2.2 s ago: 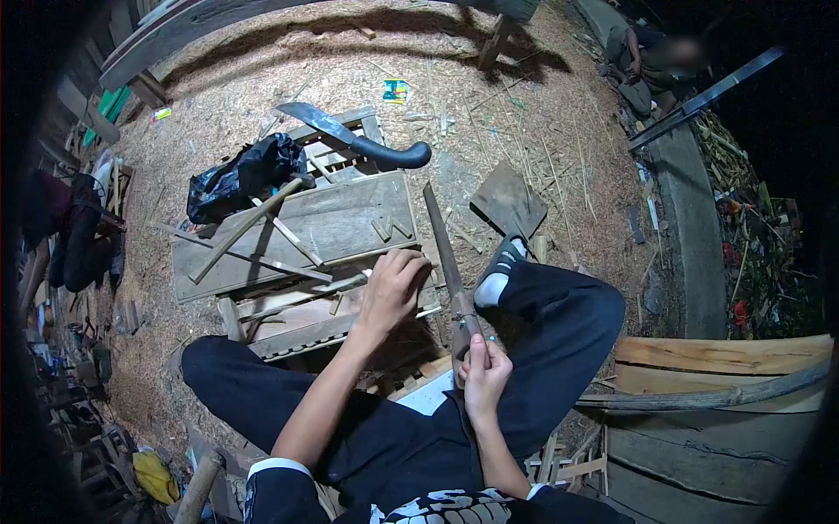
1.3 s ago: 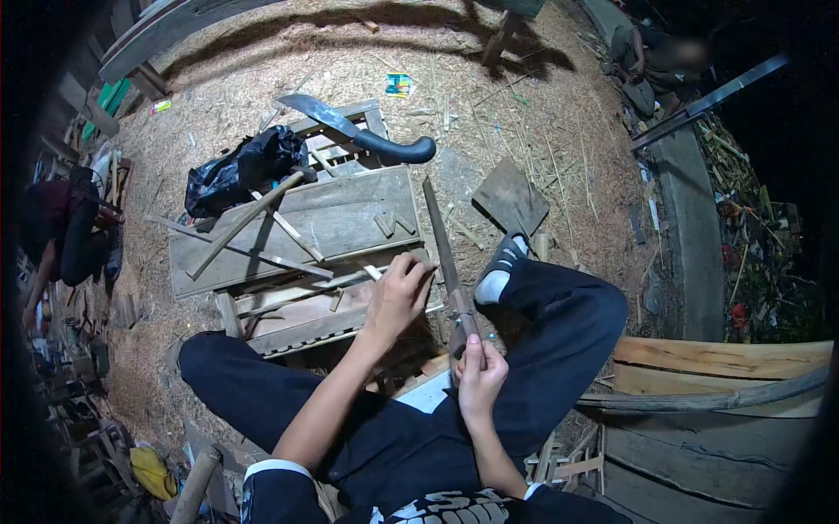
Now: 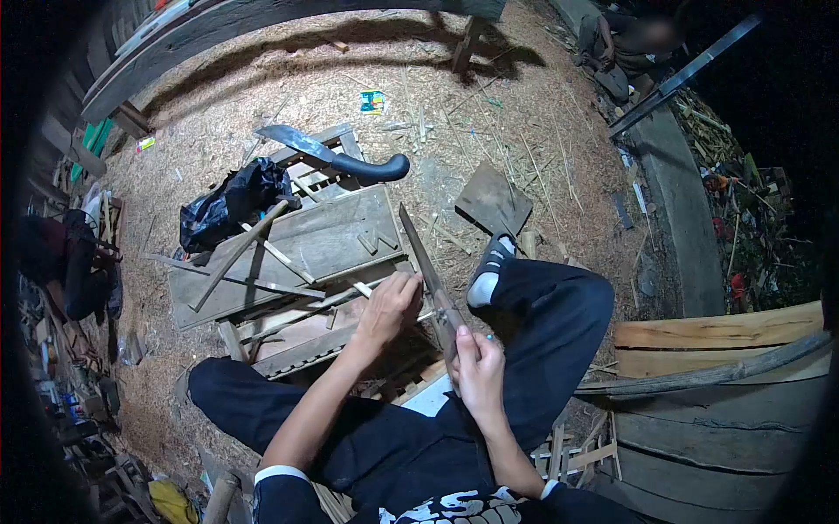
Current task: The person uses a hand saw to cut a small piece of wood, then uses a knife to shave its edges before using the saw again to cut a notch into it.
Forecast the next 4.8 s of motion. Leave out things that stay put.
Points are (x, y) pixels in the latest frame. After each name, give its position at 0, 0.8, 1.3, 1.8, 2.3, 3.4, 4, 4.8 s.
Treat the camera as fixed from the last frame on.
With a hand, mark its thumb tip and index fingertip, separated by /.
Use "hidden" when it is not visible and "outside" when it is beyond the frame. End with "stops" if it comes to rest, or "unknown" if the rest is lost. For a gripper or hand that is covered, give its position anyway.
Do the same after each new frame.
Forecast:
hand saw with brown wooden handle: (433, 282) (429, 268) (426, 266) (427, 271) (422, 262) (420, 263) (425, 281) (425, 275)
left hand: (412, 295)/(419, 275) (419, 290)/(418, 277) (416, 292)/(417, 277) (417, 298)/(421, 279) (418, 282)/(412, 276) (415, 278)/(411, 267) (407, 283)/(409, 264) (412, 269)/(408, 261)
right hand: (463, 326)/(455, 355) (457, 310)/(452, 335) (451, 303)/(447, 333) (449, 311)/(446, 334) (446, 304)/(439, 327) (446, 310)/(438, 334) (452, 332)/(446, 358) (451, 325)/(445, 352)

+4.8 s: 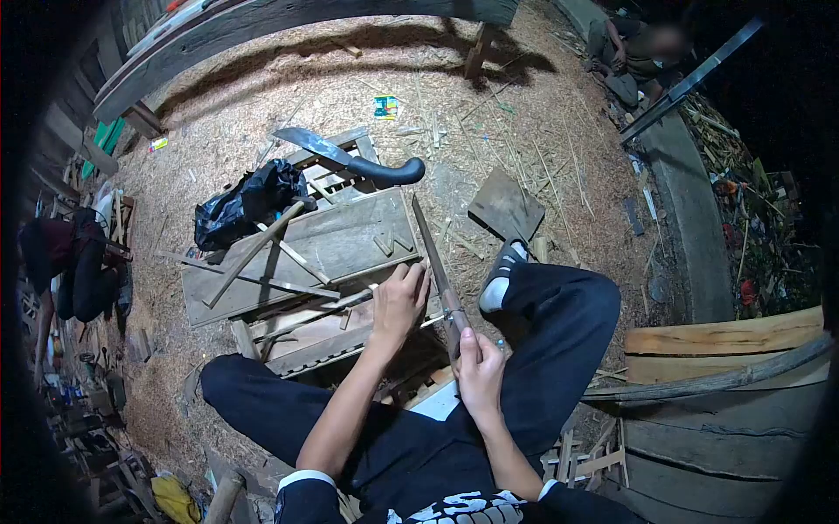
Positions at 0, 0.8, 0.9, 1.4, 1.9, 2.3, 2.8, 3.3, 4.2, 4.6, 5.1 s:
hand saw with brown wooden handle: (440, 276) (444, 274) (447, 278) (445, 273) (452, 278) (452, 283) (450, 282) (455, 293) (452, 288) (451, 286) (457, 296)
right hand: (465, 326)/(459, 354) (479, 321)/(473, 347) (481, 327)/(474, 352) (476, 319)/(472, 347) (485, 318)/(479, 344) (482, 325)/(477, 349) (482, 320)/(479, 343) (485, 329)/(483, 350) (484, 335)/(477, 362) (481, 331)/(474, 356) (490, 336)/(484, 361)

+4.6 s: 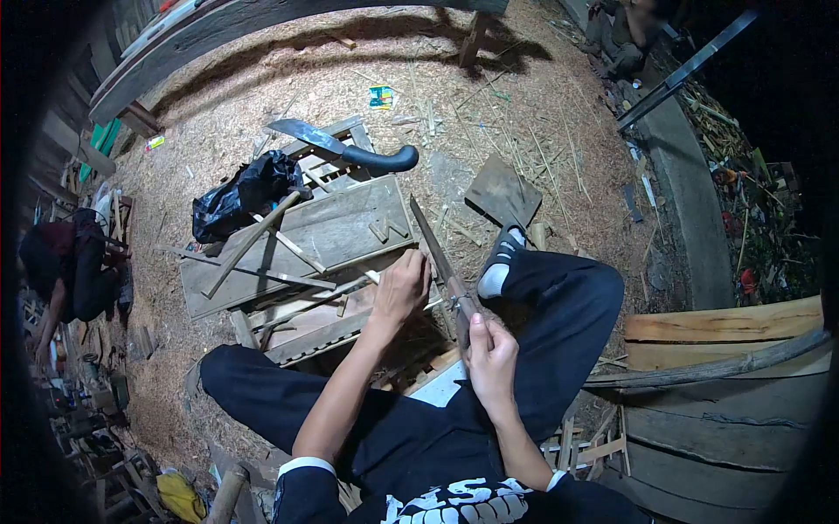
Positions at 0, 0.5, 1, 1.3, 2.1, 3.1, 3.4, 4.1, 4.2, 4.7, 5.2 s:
hand saw with brown wooden handle: (446, 270) (451, 279) (442, 262) (444, 262) (438, 258) (440, 259) (437, 260) (431, 252) (435, 266) (435, 260) (431, 245)
right hand: (476, 314)/(470, 340) (484, 320)/(480, 344) (472, 299)/(467, 316) (475, 299)/(473, 323) (468, 302)/(465, 332) (472, 299)/(467, 328) (469, 301)/(466, 327) (455, 283)/(456, 303) (462, 302)/(464, 323) (460, 296)/(460, 320) (455, 279)/(456, 309)

